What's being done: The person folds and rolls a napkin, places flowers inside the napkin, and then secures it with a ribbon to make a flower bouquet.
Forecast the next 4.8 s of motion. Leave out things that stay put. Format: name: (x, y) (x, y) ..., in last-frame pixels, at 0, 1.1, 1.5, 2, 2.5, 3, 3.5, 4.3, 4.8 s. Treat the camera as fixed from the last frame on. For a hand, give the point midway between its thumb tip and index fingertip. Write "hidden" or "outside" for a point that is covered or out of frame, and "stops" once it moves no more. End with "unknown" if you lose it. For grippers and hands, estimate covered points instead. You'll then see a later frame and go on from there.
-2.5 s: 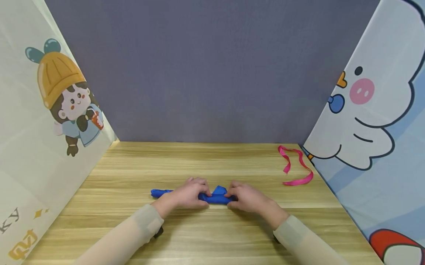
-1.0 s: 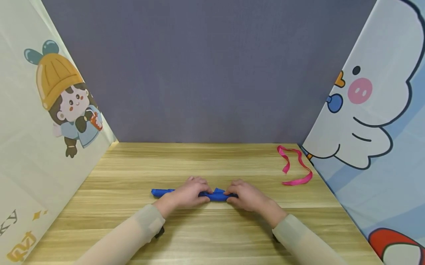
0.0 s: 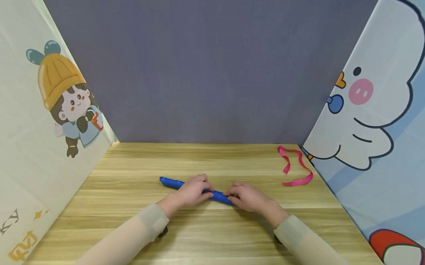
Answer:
left hand: (215, 195) (220, 198) (220, 199) (220, 204) (219, 208) stops
right hand: (228, 199) (225, 205) (223, 206) (224, 210) (224, 213) (235, 203) (282, 173) (306, 167) (300, 166)

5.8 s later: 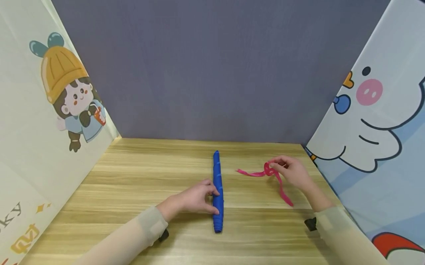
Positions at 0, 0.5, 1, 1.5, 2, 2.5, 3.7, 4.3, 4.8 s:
pink ribbon: (268, 168) (254, 165) (238, 163) (234, 162) (233, 163) (227, 162) (225, 161) (226, 159) (225, 163)
left hand: (220, 207) (221, 205) (236, 172) (231, 168) (224, 166) (218, 164) (203, 160) (203, 158) (203, 162)
right hand: (273, 165) (258, 162) (243, 161) (241, 161) (242, 164) (240, 165) (247, 166) (250, 160) (249, 167)

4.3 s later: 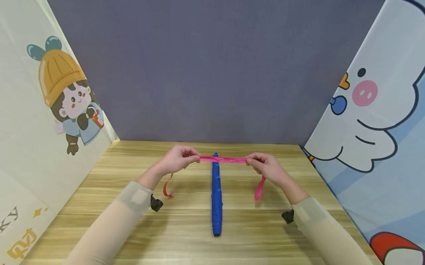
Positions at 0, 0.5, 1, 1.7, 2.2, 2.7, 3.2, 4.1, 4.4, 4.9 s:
pink ribbon: (223, 160) (223, 165) (223, 164) (218, 150) (217, 153) (220, 159) (220, 160) (220, 159) (220, 156) (219, 153)
left hand: (201, 160) (201, 163) (200, 162) (206, 154) (211, 160) (215, 171) (215, 175) (214, 172) (209, 161) (207, 154)
right hand: (248, 162) (247, 168) (247, 167) (238, 156) (225, 161) (220, 170) (220, 173) (223, 170) (230, 161) (232, 155)

